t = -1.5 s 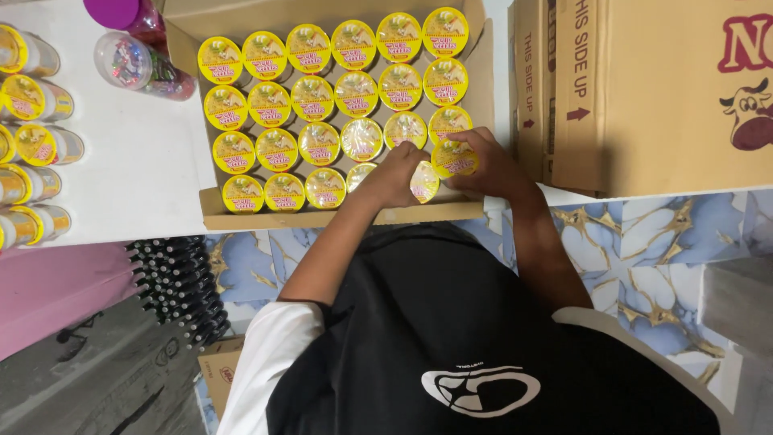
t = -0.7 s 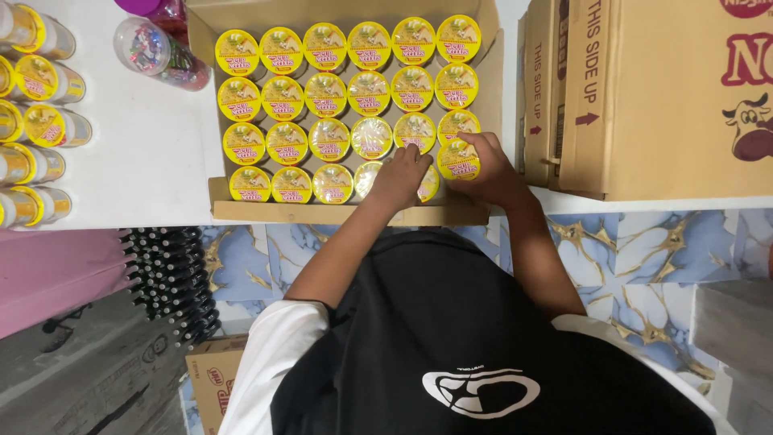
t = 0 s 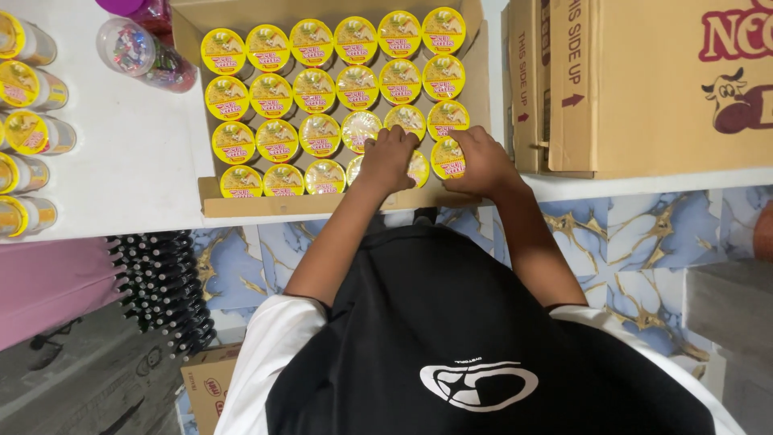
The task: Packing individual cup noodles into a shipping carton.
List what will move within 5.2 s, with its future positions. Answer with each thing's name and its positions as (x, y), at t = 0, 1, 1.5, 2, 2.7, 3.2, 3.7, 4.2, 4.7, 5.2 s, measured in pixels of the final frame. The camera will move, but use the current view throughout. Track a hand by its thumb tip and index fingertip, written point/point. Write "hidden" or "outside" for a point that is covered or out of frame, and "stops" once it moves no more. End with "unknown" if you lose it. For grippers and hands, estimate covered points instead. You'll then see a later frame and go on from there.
yellow-lidded noodle cup: (451, 158) (445, 167) (443, 168) hidden hidden (426, 169) stops
left hand: (409, 185)/(414, 144) (415, 200)/(419, 162) (411, 197)/(411, 169) (387, 158)/(375, 105) (283, 200)/(220, 154) (156, 224)/(72, 195) (44, 201)/outside outside outside outside
right hand: (450, 182)/(451, 133) (445, 187)/(444, 145) (442, 191)/(445, 148) (390, 159)/(406, 88) (287, 185)/(274, 115) (161, 202)/(106, 130) (49, 174)/outside outside outside outside

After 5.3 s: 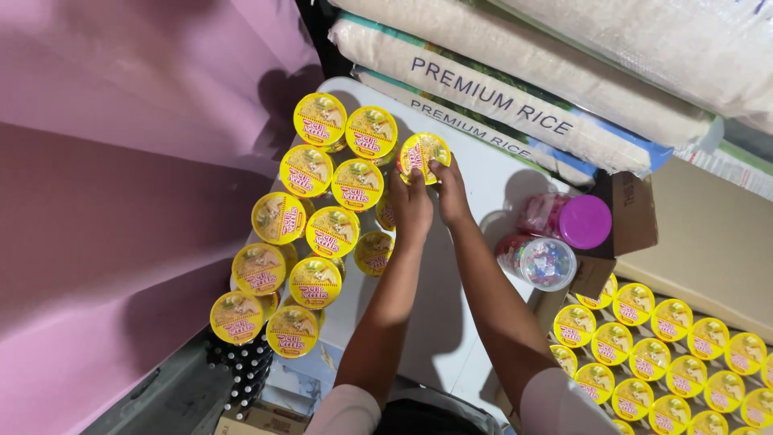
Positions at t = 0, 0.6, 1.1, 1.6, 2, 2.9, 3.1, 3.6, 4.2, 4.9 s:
yellow-lidded noodle cup: (424, 160) (519, 202) (709, 358) (659, 365) (641, 344) (656, 345) (657, 342) (633, 285) (584, 255) (571, 243)
yellow-lidded noodle cup: hidden hidden hidden hidden hidden hidden (663, 386) (644, 361) (644, 361) (654, 353)
left hand: (418, 169)/(410, 160) (519, 236)/(496, 200) (729, 414)/(715, 354) (684, 393)/(668, 361) (670, 384)/(658, 353) (701, 428)/(720, 373) (705, 422)/(714, 372) (684, 372)/(700, 324) (623, 289)/(624, 278) (660, 354)/(663, 339)
right hand: (436, 164)/(433, 147) (535, 225)/(535, 194) outside/(772, 397) outside/(731, 402) (672, 421)/(694, 379) (703, 431)/(765, 390) (723, 434)/(762, 389) (696, 376)/(740, 340) (646, 330)/(670, 296) (676, 364)/(697, 345)

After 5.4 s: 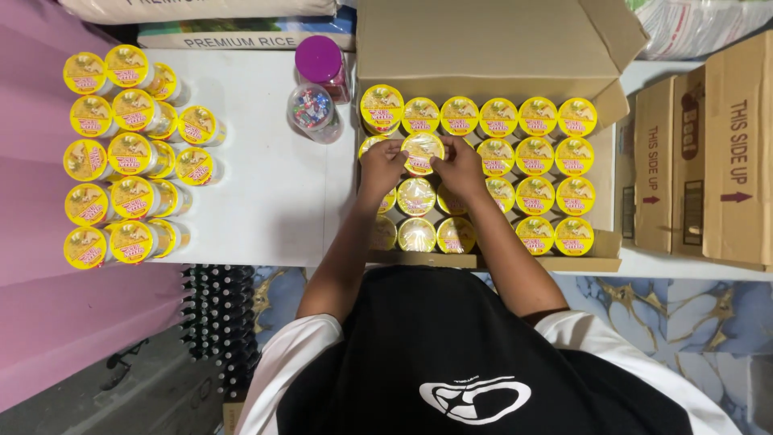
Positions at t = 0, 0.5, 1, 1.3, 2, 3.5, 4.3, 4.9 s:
yellow-lidded noodle cup: (422, 153) (431, 103) (420, 91) (420, 93) (396, 98) stops
yellow-lidded noodle cup: (194, 167) (194, 167) (194, 167) (194, 167) (194, 167) (203, 163) (213, 138) (401, 146)
yellow-lidded noodle cup: (198, 126) (198, 126) (198, 126) (198, 126) (198, 126) (206, 129) (249, 100) (443, 143)
left hand: (407, 151)/(405, 144) (413, 103)/(406, 99) (401, 88)/(400, 87) (404, 86)/(402, 88) (344, 155)/(309, 121) (174, 158)/(144, 139) (197, 141)/(141, 102) (417, 159)/(403, 118)
right hand: (431, 159)/(439, 140) (445, 108)/(450, 87) (433, 92)/(439, 74) (431, 91)/(437, 71) (359, 128)/(362, 87) (176, 138)/(142, 117) (201, 123)/(178, 73) (438, 166)/(443, 115)

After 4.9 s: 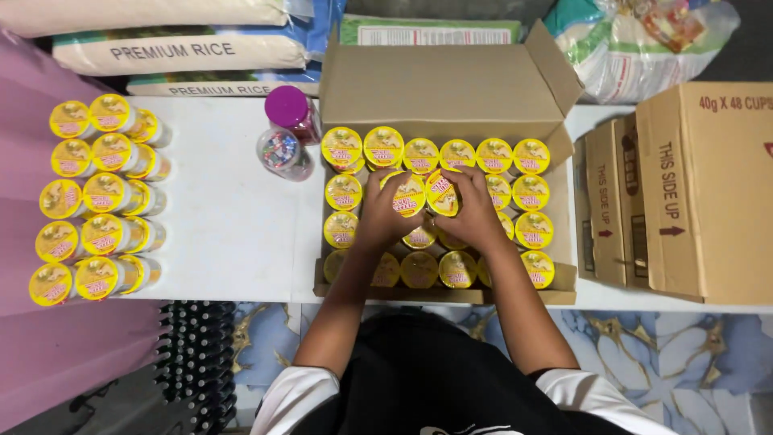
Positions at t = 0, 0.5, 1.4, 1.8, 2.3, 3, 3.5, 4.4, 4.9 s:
yellow-lidded noodle cup: (405, 195) (447, 203) (433, 192) (435, 174) (440, 148) (441, 155) (434, 150) stops
yellow-lidded noodle cup: (444, 192) (486, 198) (480, 200) (480, 198) (480, 196) (480, 196) (496, 197) (490, 203) (489, 204)
left hand: (419, 211)/(407, 174) (463, 220)/(459, 176) (448, 211)/(421, 178) (425, 183)/(420, 171) (431, 144)/(423, 141) (454, 156)/(450, 151) (488, 190)/(496, 176) (475, 199)/(472, 199) (475, 200)/(474, 201)
right hand: (439, 217)/(443, 173) (477, 217)/(497, 178) (466, 228)/(473, 177) (452, 203)/(460, 162) (465, 146)/(468, 136) (475, 159)/(482, 147) (492, 211)/(508, 196) (510, 204)/(510, 197) (510, 206)/(508, 200)

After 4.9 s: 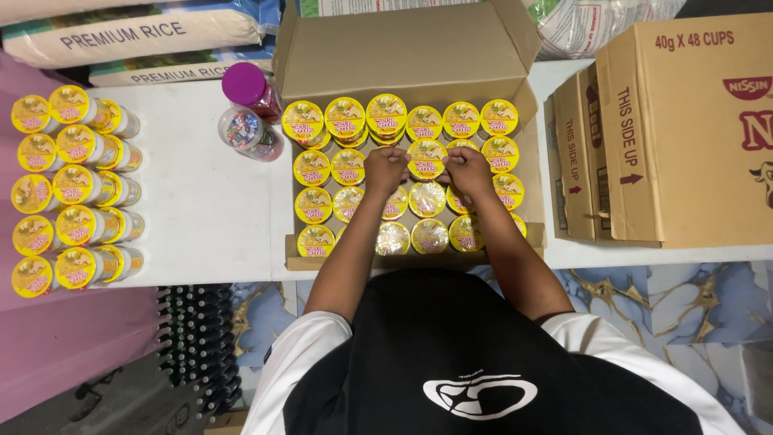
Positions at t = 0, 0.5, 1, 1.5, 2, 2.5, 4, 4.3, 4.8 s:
yellow-lidded noodle cup: (426, 158) (433, 110) (427, 104) (427, 103) (387, 113) stops
yellow-lidded noodle cup: (76, 268) (76, 268) (76, 268) (76, 268) (76, 268) (76, 268) (76, 268) (76, 268) (70, 239)
yellow-lidded noodle cup: (76, 226) (76, 226) (76, 226) (76, 226) (76, 226) (76, 226) (76, 226) (76, 226) (64, 203)
left hand: (408, 155)/(408, 156) (413, 110)/(408, 107) (408, 102)/(408, 99) (407, 101)/(408, 98) (364, 144)/(338, 115) (255, 241)/(210, 223) (55, 276)/outside (54, 257)/outside (75, 246)/(28, 228)
right hand: (444, 158)/(443, 153) (452, 109)/(449, 104) (445, 103)/(443, 98) (445, 102)/(452, 95) (385, 126)/(391, 94) (270, 211)/(259, 164) (54, 249)/(9, 214) (62, 237)/(5, 210) (78, 226)/(23, 212)

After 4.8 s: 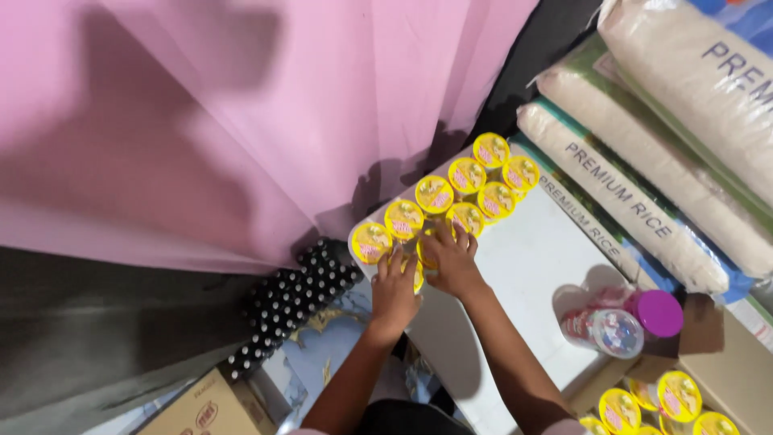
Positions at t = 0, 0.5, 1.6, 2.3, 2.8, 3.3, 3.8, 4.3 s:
yellow-lidded noodle cup: (407, 274) (410, 279) (531, 381) outside outside outside outside outside
yellow-lidded noodle cup: (435, 249) (438, 255) (597, 417) outside outside outside outside outside
left hand: (418, 298)/(415, 254) (415, 296)/(417, 259) (540, 419)/(559, 364) outside outside outside outside outside
right hand: (430, 281)/(419, 235) (426, 275)/(423, 235) outside/(613, 395) outside outside outside outside outside

